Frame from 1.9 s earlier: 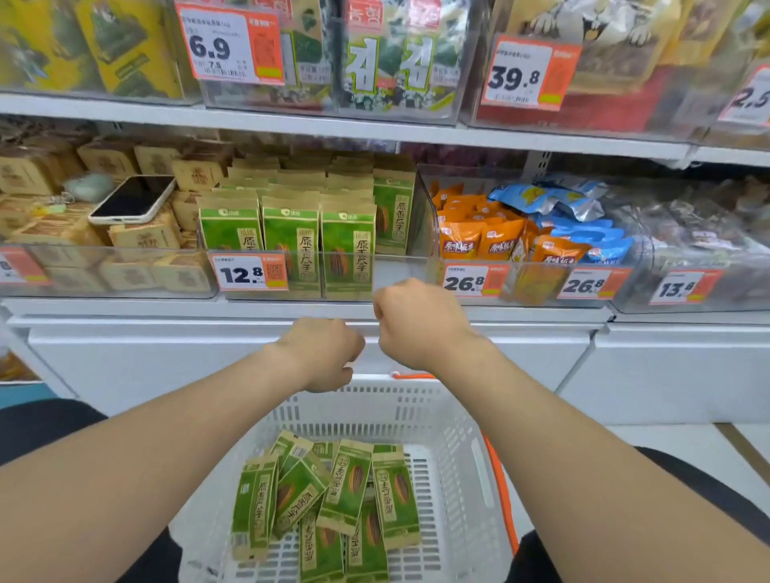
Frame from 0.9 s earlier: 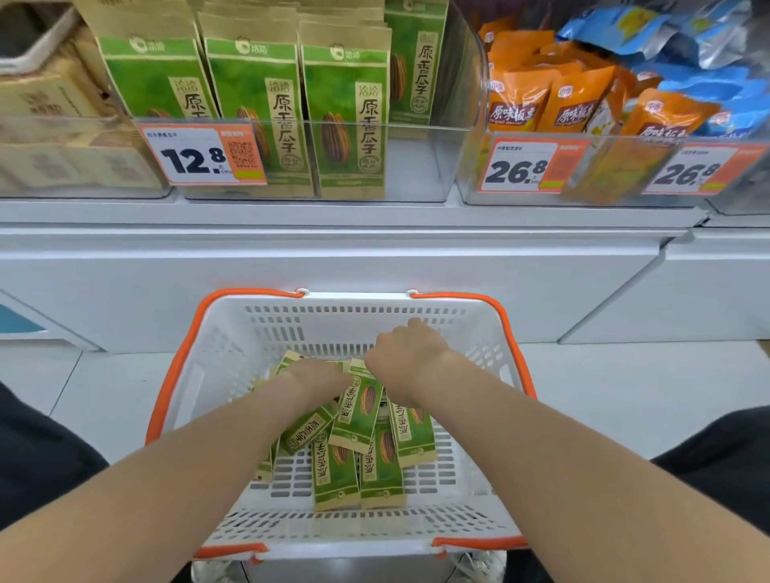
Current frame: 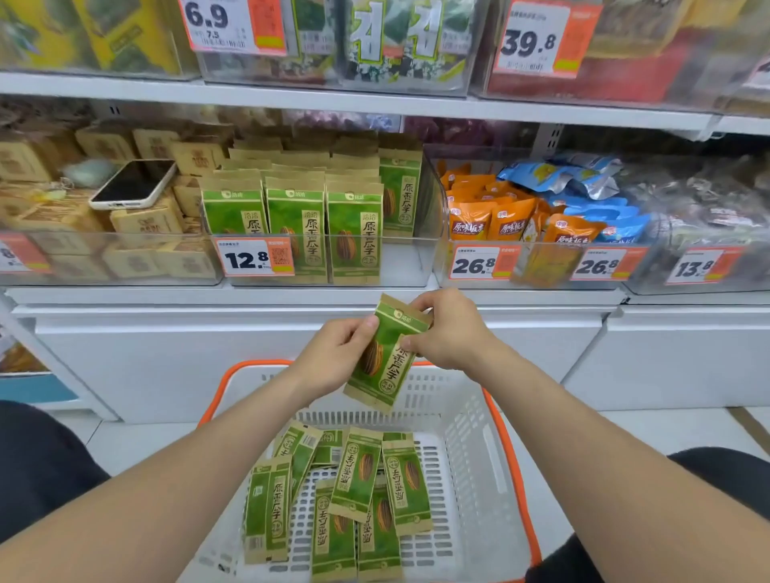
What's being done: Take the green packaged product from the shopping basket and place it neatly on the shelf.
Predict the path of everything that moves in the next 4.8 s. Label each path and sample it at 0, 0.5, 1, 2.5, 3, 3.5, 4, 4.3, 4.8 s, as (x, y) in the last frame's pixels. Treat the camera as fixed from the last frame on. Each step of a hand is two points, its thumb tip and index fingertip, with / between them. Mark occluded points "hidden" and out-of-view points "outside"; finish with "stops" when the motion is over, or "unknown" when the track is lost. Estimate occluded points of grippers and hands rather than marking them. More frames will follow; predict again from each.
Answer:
green sunflower seed packet: (385, 352) (404, 221) (419, 137) (395, 193) (395, 184) (396, 182) (390, 184) (392, 186) (398, 185)
left hand: (377, 315)/(382, 347) (384, 197)/(387, 218) (384, 223)/(355, 178) (391, 216)/(355, 176) (390, 217)/(356, 175) (384, 238)/(360, 176) (372, 244)/(361, 175) (373, 242)/(360, 171) (369, 232)/(366, 179)
right hand: (404, 345)/(407, 330) (399, 221)/(424, 184) (435, 155)/(438, 86) (420, 207)/(412, 160) (411, 207)/(407, 198) (412, 221)/(402, 190) (414, 202)/(399, 148) (416, 194)/(413, 149) (422, 190)/(428, 176)

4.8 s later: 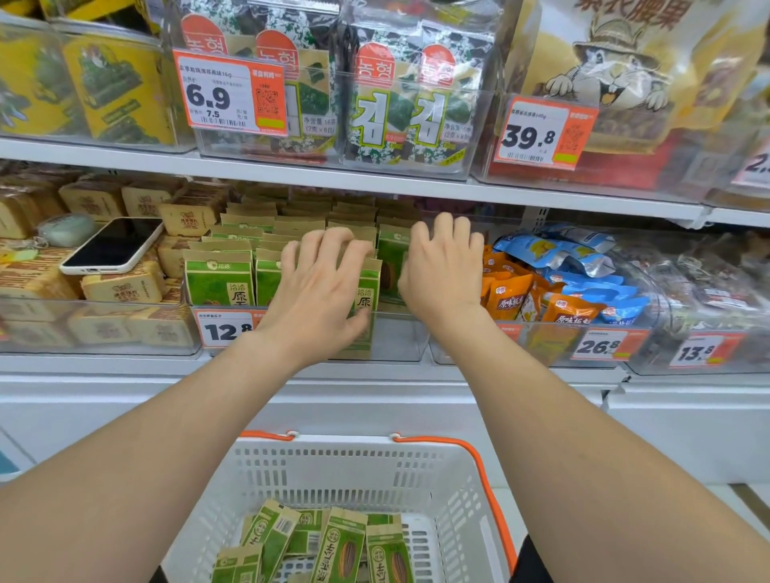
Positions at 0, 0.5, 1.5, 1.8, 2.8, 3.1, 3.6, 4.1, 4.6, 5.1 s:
green sunflower seed packet: (395, 258) (399, 279) (399, 279) (399, 279) (399, 279) (399, 279) (399, 279) hidden hidden hidden
green sunflower seed packet: (237, 566) (237, 566) outside outside (377, 419) (376, 351) (424, 234) (399, 262) (391, 264) (395, 267)
left hand: (363, 310)/(362, 256) (341, 498)/(342, 485) outside outside (348, 399)/(345, 393) (347, 329)/(344, 370) (367, 294)/(353, 237) (388, 299)/(353, 248) (383, 300)/(354, 249) (371, 294)/(363, 263)
right hand: (420, 266)/(426, 252) (401, 447)/(397, 442) (359, 573)/(351, 569) (356, 582)/(350, 582) (388, 411)/(388, 401) (379, 353)/(397, 310) (442, 240)/(438, 198) (411, 281)/(408, 258) (413, 276)/(417, 238) (426, 274)/(422, 245)

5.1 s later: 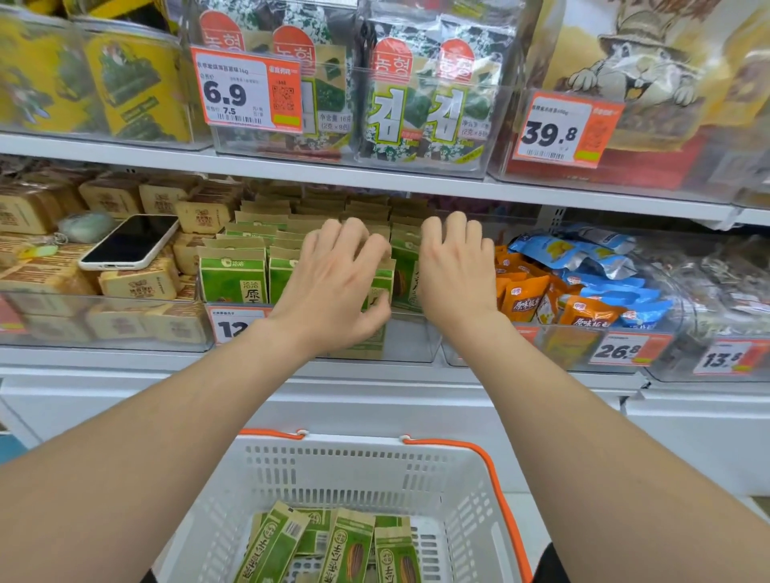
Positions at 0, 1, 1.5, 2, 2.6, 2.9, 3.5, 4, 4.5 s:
green sunflower seed packet: (346, 549) (344, 574) (339, 565) (374, 556) (400, 378) (430, 295) (438, 252) (408, 269) (410, 274)
left hand: (385, 294)/(377, 261) (355, 577)/(383, 549) (322, 560)/(370, 554) (376, 551)/(390, 527) (393, 362)/(394, 363) (417, 281)/(424, 260) (403, 290)/(379, 249) (402, 293)/(376, 240) (402, 293)/(375, 239)
right hand: (440, 273)/(437, 245) (427, 515)/(416, 508) (410, 504)/(398, 496) (435, 514)/(421, 505) (412, 380)/(437, 349) (440, 296)/(449, 288) (464, 254)/(458, 217) (419, 287)/(417, 255) (429, 285)/(438, 229)

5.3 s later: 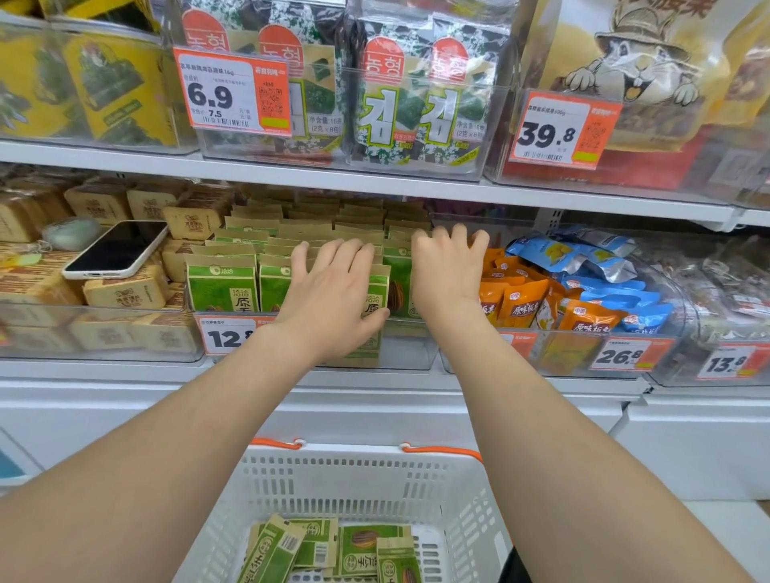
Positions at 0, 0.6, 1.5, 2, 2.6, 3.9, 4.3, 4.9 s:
green sunflower seed packet: (401, 276) (409, 284) (411, 312) (411, 312) (411, 312) (411, 312) hidden hidden
green sunflower seed packet: outside outside outside outside (371, 567) (446, 244) (415, 288) (406, 290)
left hand: (392, 303)/(372, 243) (384, 309)/(367, 242) (318, 571)/(318, 582) outside outside/(383, 544) (367, 278)/(367, 235) (377, 306)/(364, 252) (370, 309)/(361, 248)
right hand: (429, 283)/(424, 245) (440, 298)/(442, 247) (405, 559)/(390, 550) (396, 568)/(385, 569) outside (470, 225)/(474, 210) (432, 286)/(427, 263) (411, 297)/(437, 247)

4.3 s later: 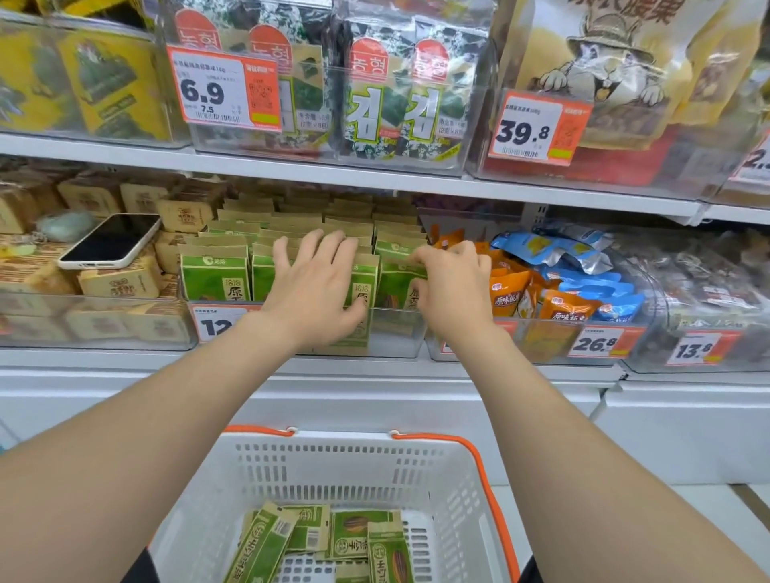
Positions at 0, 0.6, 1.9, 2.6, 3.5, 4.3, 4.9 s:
green sunflower seed packet: (401, 279) (393, 281) (393, 295) stops
green sunflower seed packet: (261, 545) (261, 545) (256, 572) (277, 567) (376, 324) (430, 260) (414, 248)
left hand: (364, 295)/(352, 244) (358, 298)/(349, 240) (261, 556)/(313, 532) (289, 542)/(292, 540) (335, 288)/(338, 288) (401, 236)/(399, 259) (368, 282)/(364, 244)
right hand: (417, 276)/(412, 255) (397, 287)/(422, 240) (322, 489)/(314, 486) (341, 478)/(326, 473) (399, 351)/(399, 304) (430, 223)/(457, 213) (420, 246)/(434, 220)

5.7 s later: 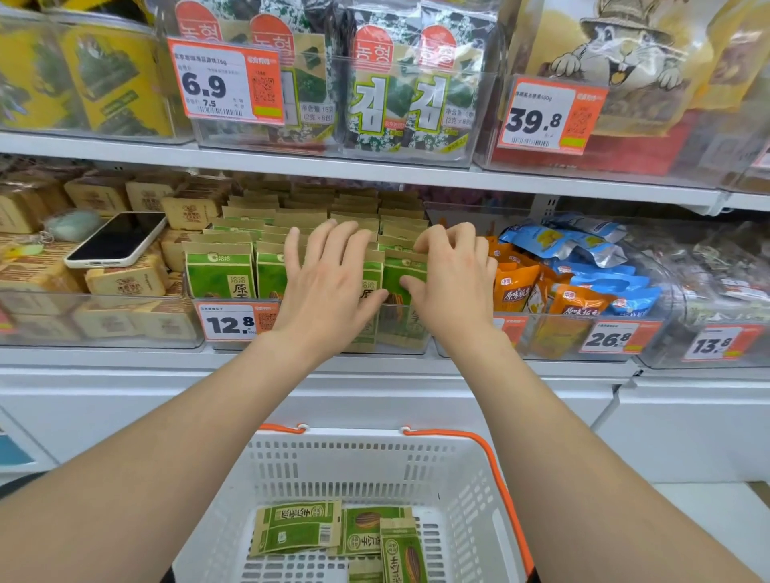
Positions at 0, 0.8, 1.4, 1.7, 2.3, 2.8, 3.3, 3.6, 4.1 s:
green sunflower seed packet: (403, 286) (404, 305) (404, 305) (404, 305) (404, 305) (404, 305) (404, 305) hidden hidden
green sunflower seed packet: (403, 552) (403, 552) (396, 576) outside (340, 451) (372, 270) (435, 243) (406, 273) (398, 300)
left hand: (382, 291)/(365, 242) (350, 473)/(343, 475) (337, 485)/(332, 495) (329, 485)/(324, 497) (339, 446)/(334, 448) (359, 285)/(369, 282) (348, 308)/(368, 285) (345, 313)/(365, 297) (344, 315)/(366, 298)
right hand: (404, 275)/(423, 246) (418, 518)/(409, 515) outside outside/(377, 566) (354, 442)/(352, 422) (385, 288)/(420, 255) (453, 262)/(463, 238) (429, 282)/(427, 209) (418, 280)/(414, 259)

